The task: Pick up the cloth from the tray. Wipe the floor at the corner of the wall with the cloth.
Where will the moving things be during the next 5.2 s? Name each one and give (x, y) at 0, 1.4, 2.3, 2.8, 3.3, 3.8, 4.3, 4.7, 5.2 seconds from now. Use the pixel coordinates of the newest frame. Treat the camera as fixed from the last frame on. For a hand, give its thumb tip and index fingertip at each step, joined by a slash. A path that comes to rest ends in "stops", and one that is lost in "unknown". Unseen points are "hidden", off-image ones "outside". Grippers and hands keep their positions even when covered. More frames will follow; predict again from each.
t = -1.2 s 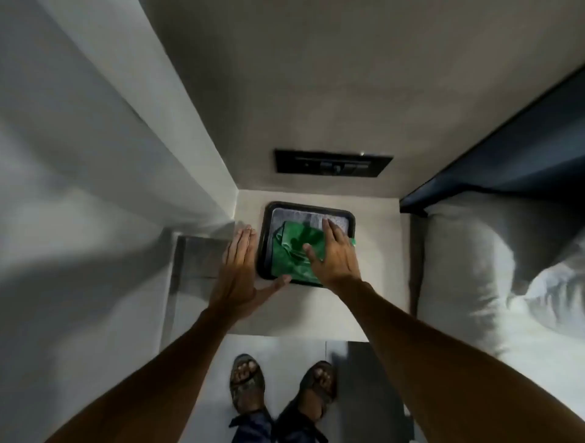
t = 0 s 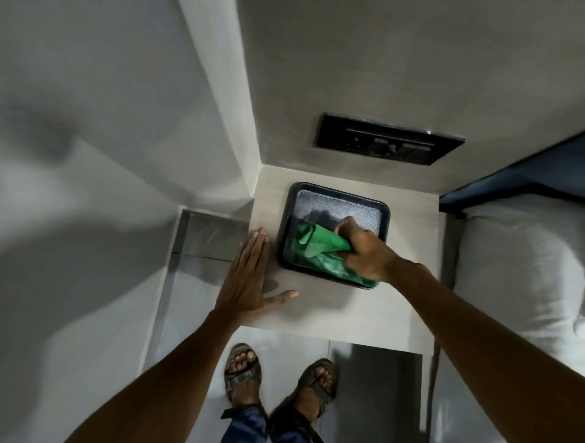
green cloth: (329, 255) (175, 341) (179, 330) (179, 333) (173, 348) (176, 334) (181, 313) (171, 350) (177, 328)
left hand: (296, 290)/(263, 236) (185, 392)/(152, 398) (182, 386)/(154, 392) (182, 385)/(153, 392) (180, 388)/(150, 397) stops
right hand: (342, 255)/(337, 239) (184, 374)/(164, 354) (172, 352)/(170, 333) (175, 352)/(167, 334) (172, 362)/(164, 351) (170, 354)/(167, 341) (174, 326)/(170, 312) (165, 368)/(158, 357) (167, 350)/(165, 333)

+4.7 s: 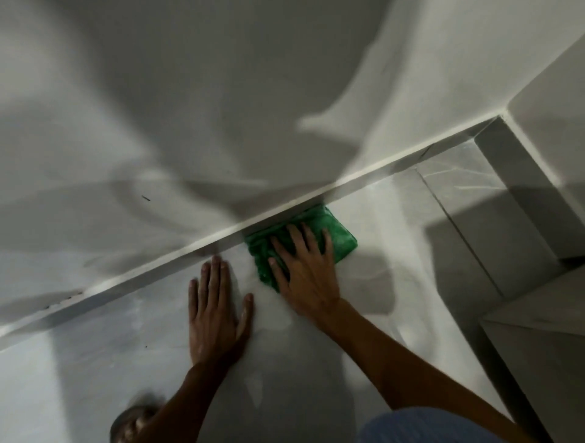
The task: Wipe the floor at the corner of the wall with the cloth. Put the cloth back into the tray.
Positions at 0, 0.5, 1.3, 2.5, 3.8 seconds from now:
green cloth: (300, 246) (335, 231) (336, 230) (291, 248) hidden
left hand: (248, 295)/(219, 263) (249, 295)/(219, 263) (239, 302)/(219, 264) (235, 307)/(219, 266) outside
right hand: (272, 256)/(276, 235) (295, 240)/(309, 221) (299, 239)/(307, 227) (267, 268)/(267, 248) unknown

